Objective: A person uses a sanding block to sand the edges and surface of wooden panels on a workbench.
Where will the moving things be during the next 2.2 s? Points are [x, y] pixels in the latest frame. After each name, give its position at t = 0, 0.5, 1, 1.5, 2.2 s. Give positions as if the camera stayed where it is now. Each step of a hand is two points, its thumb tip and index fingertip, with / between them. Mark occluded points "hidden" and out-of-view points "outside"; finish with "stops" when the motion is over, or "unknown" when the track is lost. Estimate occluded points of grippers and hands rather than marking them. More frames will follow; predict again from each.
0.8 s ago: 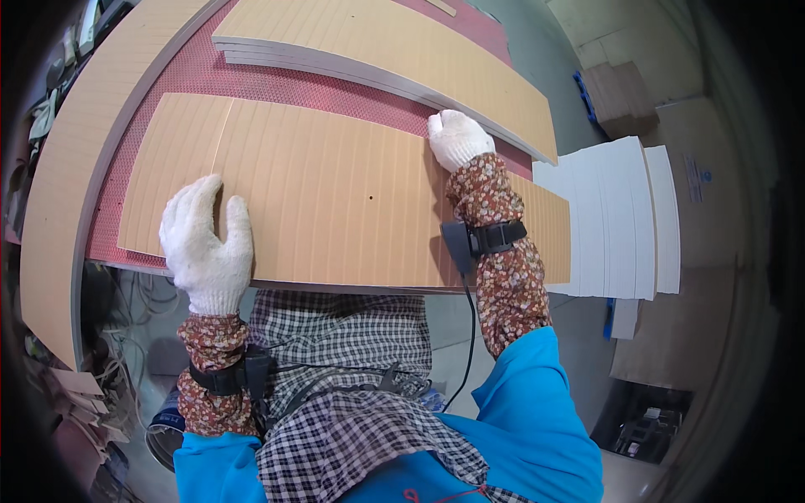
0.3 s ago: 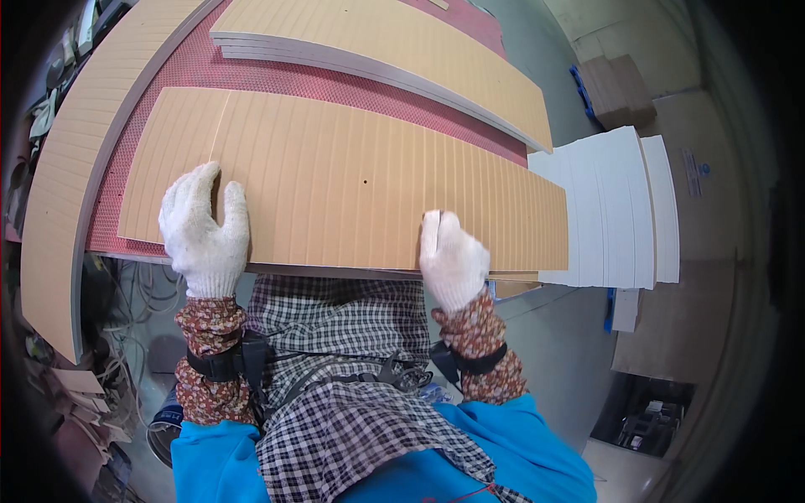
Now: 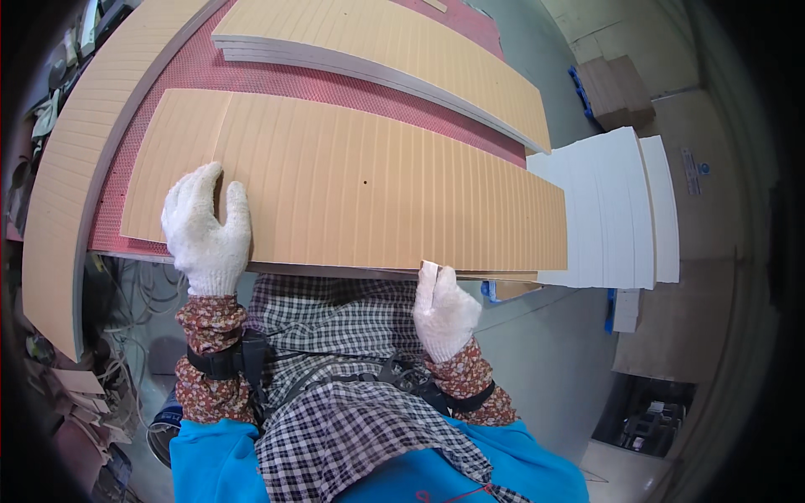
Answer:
small white sanding block: [426, 280] [417, 276] [419, 134] [420, 142] [411, 285]
right hand: [424, 270]/[434, 281] [416, 267]/[422, 276] [419, 128]/[427, 137] [419, 136]/[426, 146] [409, 278]/[413, 271]

